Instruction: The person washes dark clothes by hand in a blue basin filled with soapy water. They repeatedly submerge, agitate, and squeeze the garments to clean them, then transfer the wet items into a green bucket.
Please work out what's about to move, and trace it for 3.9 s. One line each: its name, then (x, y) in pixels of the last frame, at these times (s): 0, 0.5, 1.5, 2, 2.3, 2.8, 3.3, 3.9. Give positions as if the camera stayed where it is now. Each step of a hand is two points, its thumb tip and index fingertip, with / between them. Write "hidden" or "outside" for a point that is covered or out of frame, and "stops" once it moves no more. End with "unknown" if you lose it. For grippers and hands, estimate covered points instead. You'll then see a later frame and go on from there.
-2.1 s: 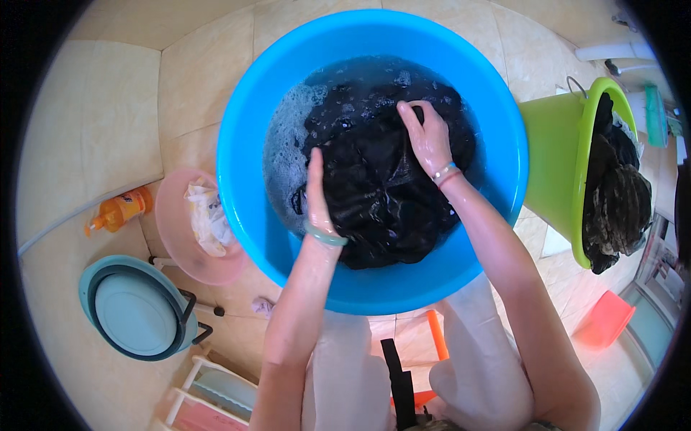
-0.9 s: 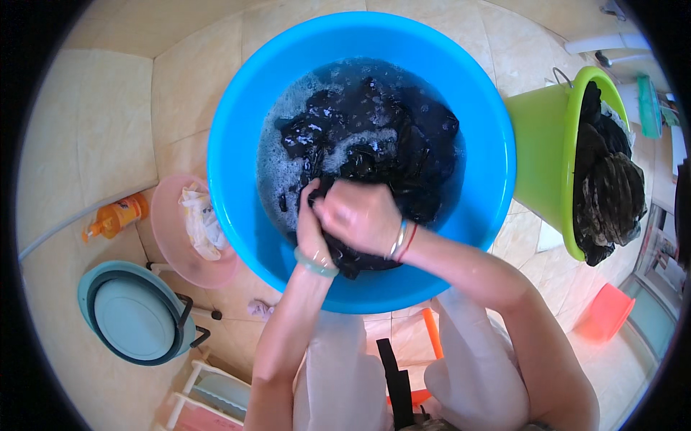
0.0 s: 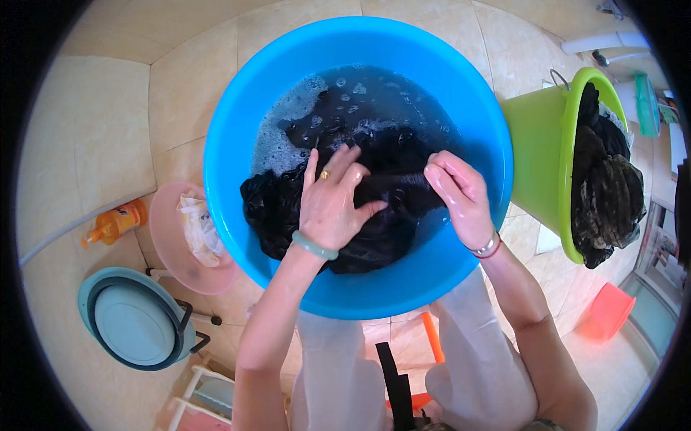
wet black garment: (362, 199) (357, 207) (364, 187) (354, 203) (358, 186) (348, 209) (361, 201) (352, 187)
left hand: (376, 203)/(359, 175) (363, 289)/(361, 242) (346, 161)/(314, 140) (328, 139)/(316, 130) (328, 186)/(350, 173) (339, 180)/(355, 169) (327, 157)/(316, 147) (331, 179)/(352, 165)
right hand: (427, 170)/(430, 183) (447, 168)/(446, 143) (408, 149)/(438, 104) (357, 160)/(353, 126) (313, 270)/(299, 248) (346, 172)/(355, 172) (384, 135)/(393, 119) (297, 257)/(305, 244)

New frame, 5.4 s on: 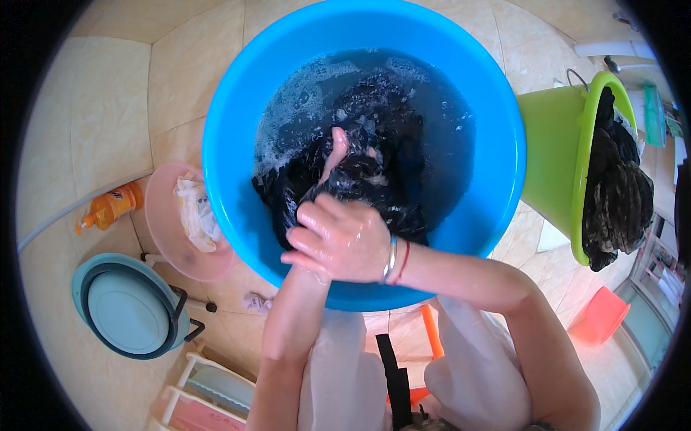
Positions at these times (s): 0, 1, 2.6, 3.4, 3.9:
wet black garment: (356, 172) (369, 189) (372, 189) (375, 181) (366, 164)
left hand: (339, 142)/(358, 149) (343, 146)/(330, 131) (336, 138)/(333, 126) (339, 130)/(370, 128) (331, 138)/(348, 129)
right hand: (297, 256)/(309, 243) (392, 141)/(399, 125) (398, 126)/(404, 116) (412, 108)/(418, 115) (325, 219)/(323, 212)

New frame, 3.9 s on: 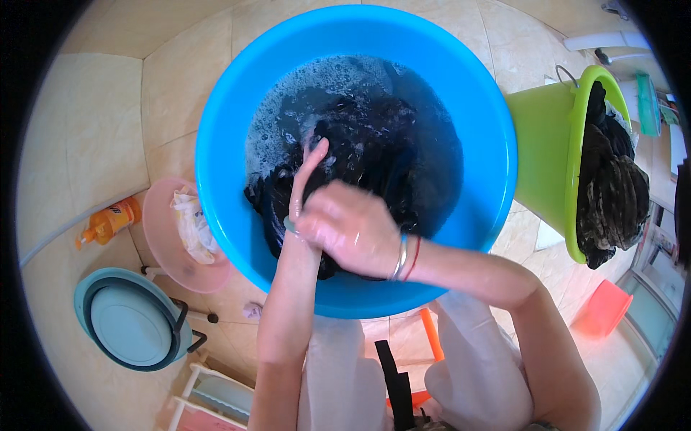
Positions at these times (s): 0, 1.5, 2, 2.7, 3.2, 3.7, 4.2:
wet black garment: (351, 175) (357, 178) (349, 165) (336, 208) (354, 214) (394, 218) (406, 208)
left hand: (316, 150)/(333, 140) (275, 192)/(299, 198) (366, 251)/(378, 186) (302, 274)/(295, 254) (239, 274)/(222, 260) (312, 272)/(288, 209) (356, 248)/(351, 207)
right hand: (313, 232)/(310, 226) (396, 217)/(396, 194) (386, 226)/(396, 212) (388, 237)/(384, 206) (437, 194)/(441, 172) (488, 250)/(491, 187) (506, 163)/(516, 132)

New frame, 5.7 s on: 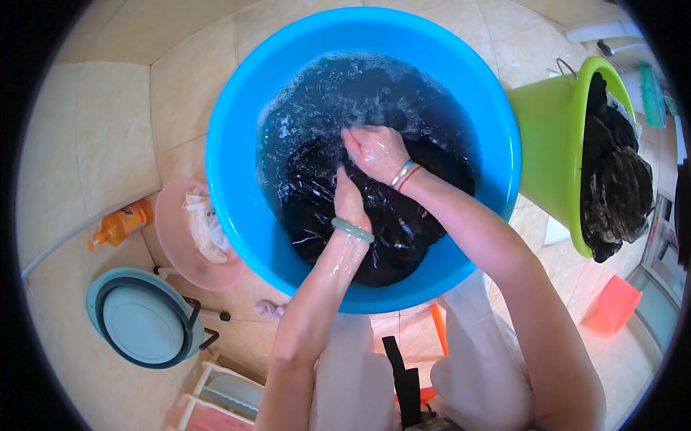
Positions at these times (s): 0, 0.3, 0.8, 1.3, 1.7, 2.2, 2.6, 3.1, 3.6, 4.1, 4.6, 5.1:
wet black garment: (380, 210) (373, 192) (373, 204) (385, 193) (373, 190) (356, 208) (356, 211) (376, 203) (369, 195) (373, 188) (379, 212) (377, 216)
left hand: (339, 162)/(363, 158) (328, 168)/(351, 158) (335, 151)/(329, 143) (324, 158)/(337, 149) (322, 163)/(342, 156) (314, 184)/(262, 158) (346, 258)/(323, 226) (334, 220)/(301, 148) (344, 161)/(339, 128) (339, 144)/(347, 122) (346, 162)/(364, 160) (347, 170)/(363, 162)
right hand: (345, 135)/(358, 143) (332, 204)/(339, 202) (377, 137)/(380, 129) (303, 204)/(326, 210) (313, 220)/(322, 216) (375, 171)/(365, 156) (391, 241)/(367, 173) (435, 197)/(444, 153) (390, 147)/(379, 115) (334, 256)/(328, 243) (361, 148)/(370, 151) (349, 154)/(360, 160)

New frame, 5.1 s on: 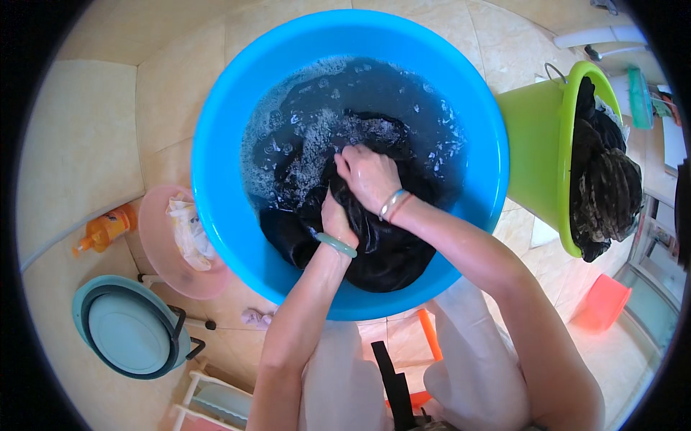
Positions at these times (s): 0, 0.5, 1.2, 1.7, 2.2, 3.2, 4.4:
wet black garment: (367, 221) (366, 228) (367, 223) (367, 223) (368, 223) (376, 201) (376, 202)
right hand: (340, 157)/(350, 164) (336, 169)/(346, 174) (343, 153)/(352, 156) (346, 150)/(355, 149) (346, 149)/(356, 147) (324, 196)/(335, 193) (313, 232)/(331, 227)

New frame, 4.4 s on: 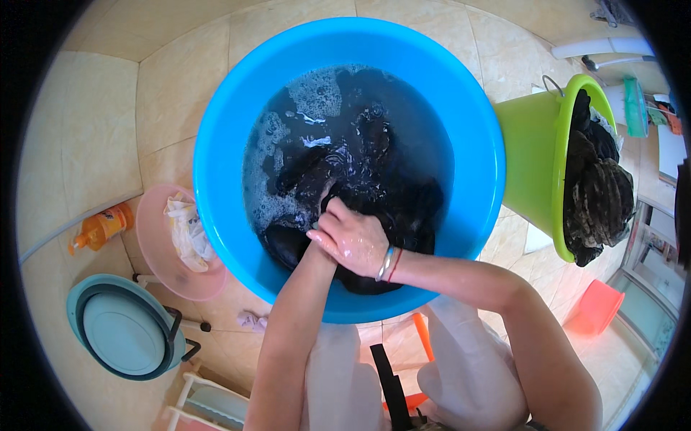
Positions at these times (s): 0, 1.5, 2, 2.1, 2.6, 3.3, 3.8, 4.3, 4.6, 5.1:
wet black garment: (373, 207) (362, 223) (364, 229) (362, 223) (365, 207) (364, 207) (363, 238) (363, 223) (360, 208) (363, 223)
right hand: (312, 236)/(330, 231) (332, 169)/(337, 167) (322, 173)/(333, 179) (333, 163)/(337, 166) (311, 216)/(325, 218) (310, 223)/(326, 225) (317, 185)/(330, 191) (334, 158)/(341, 161) (315, 216)/(329, 218) (333, 156)/(339, 159)

